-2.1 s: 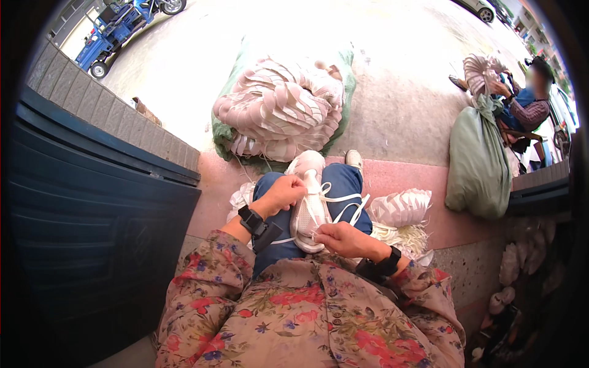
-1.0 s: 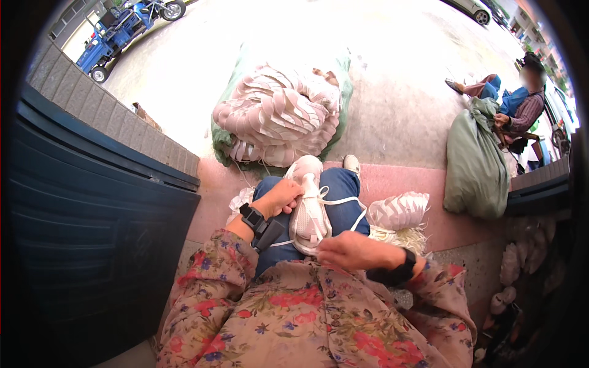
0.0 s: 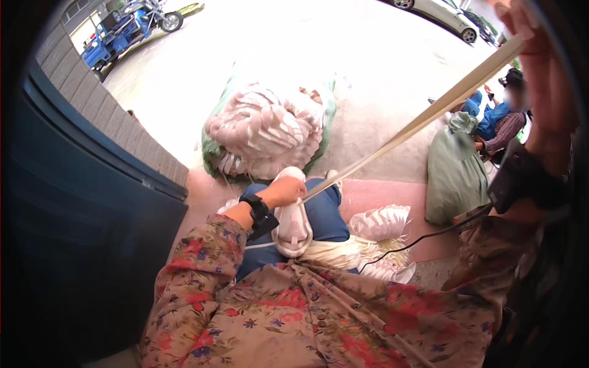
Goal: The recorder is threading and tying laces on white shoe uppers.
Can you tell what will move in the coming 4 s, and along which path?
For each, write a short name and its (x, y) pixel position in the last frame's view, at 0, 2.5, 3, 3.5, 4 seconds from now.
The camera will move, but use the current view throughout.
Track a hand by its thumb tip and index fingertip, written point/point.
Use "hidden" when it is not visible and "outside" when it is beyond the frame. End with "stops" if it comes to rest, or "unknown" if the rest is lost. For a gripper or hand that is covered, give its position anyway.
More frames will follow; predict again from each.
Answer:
white shoelace: (345, 173) (323, 190) (322, 193) (352, 161) (295, 200)
left hand: (300, 195)/(300, 195) (283, 213)/(281, 211) (283, 219)/(278, 207) (336, 204)/(338, 196) (91, 157)/(98, 157)

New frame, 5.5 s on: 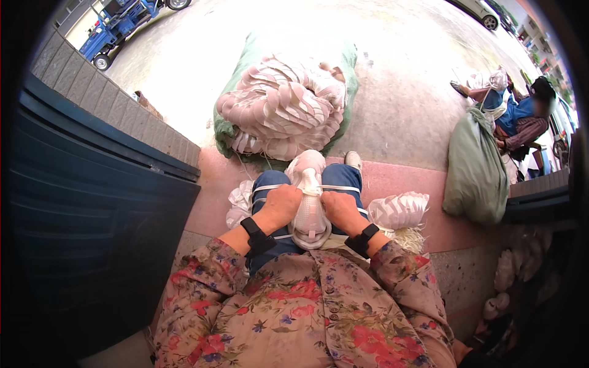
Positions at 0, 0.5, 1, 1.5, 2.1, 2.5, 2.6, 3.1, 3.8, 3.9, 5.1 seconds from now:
white shoe upper: (309, 204) (310, 202) (311, 201) (315, 203) (313, 207) (312, 206) (310, 205) (309, 198) (313, 192) (313, 203) (313, 203)
white shoelace: (310, 190) (310, 189) (311, 193) (316, 189) (328, 181) (357, 201) (345, 202) (336, 197) (309, 195) (303, 192) (318, 204)
left hand: (296, 199)/(295, 199) (299, 206)/(292, 202) (294, 198)/(292, 197) (305, 193)/(302, 189) (328, 179)/(325, 179) (311, 187)/(309, 187) (301, 193)/(299, 193) (295, 194)/(291, 196) (276, 193)/(275, 194) (268, 189)/(267, 189) (161, 151)/(166, 150)
right hand: (327, 203)/(327, 203) (320, 206)/(330, 205) (322, 208)/(321, 205) (321, 204)/(319, 201) (344, 192)/(339, 186) (544, 167)/(541, 173) (499, 149)/(496, 161) (308, 209)/(309, 206) (300, 215)/(302, 214) (321, 194)/(325, 200) (455, 175)/(452, 176)

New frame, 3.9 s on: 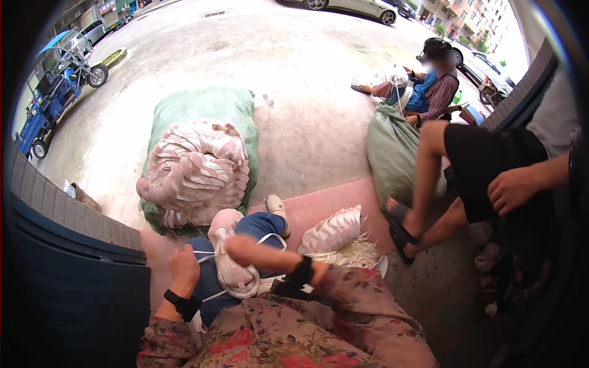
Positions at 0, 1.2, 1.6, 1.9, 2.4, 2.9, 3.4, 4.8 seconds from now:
white shoelace: (217, 252) (228, 259) (231, 254) (228, 256) (228, 252) (228, 254) (227, 253) (264, 238)
left hand: (192, 257)/(192, 257) (100, 245)/(103, 243) (214, 265)/(218, 265) (214, 268)/(218, 266) (213, 263)/(214, 264) (219, 264)/(217, 265) (215, 272)/(213, 268) (230, 262)/(229, 255)
right hand: (226, 251)/(232, 254) (358, 182)/(354, 185) (252, 262)/(253, 262) (250, 257)/(251, 256) (251, 258)/(249, 257) (246, 257)/(251, 256) (242, 266)/(247, 261) (352, 148)/(344, 151)

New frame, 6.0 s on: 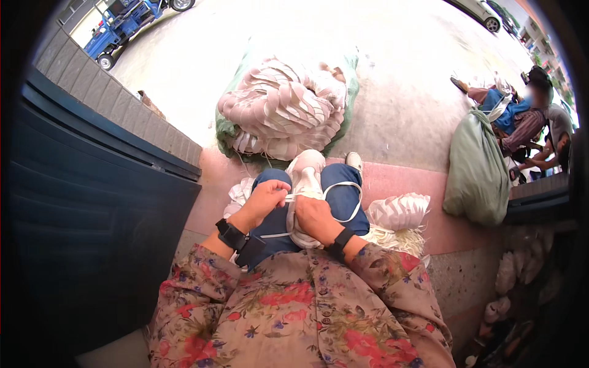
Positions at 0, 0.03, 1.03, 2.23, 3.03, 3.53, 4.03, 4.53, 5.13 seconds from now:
white shoelace: (302, 194) (301, 194) (333, 199) (305, 199) (310, 202) (308, 201) (311, 200) (328, 200) (299, 186)
left hand: (286, 193)/(288, 191) (285, 192)/(288, 189) (304, 201)/(306, 202) (154, 113)/(162, 116) (300, 213)/(296, 212) (306, 212)/(305, 216) (304, 207)/(306, 201) (322, 208)/(322, 204) (231, 98)/(238, 101)
right hand: (301, 212)/(301, 209) (302, 213)/(302, 211) (521, 165)/(520, 182) (337, 202)/(335, 193) (336, 211)/(336, 212) (322, 211)/(320, 201) (322, 210)/(321, 199) (339, 189)/(337, 186) (324, 209)/(323, 209)

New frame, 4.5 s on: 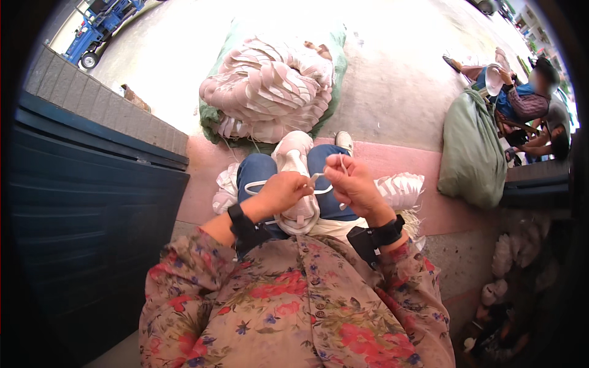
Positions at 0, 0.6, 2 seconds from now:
white shoelace: (318, 184) (285, 170) (299, 175)
left hand: (311, 192)/(311, 188) (209, 80)/(217, 83) (289, 192)/(289, 194)
right hand: (328, 172)/(326, 169) (314, 193)/(313, 193) (300, 191)/(296, 183)

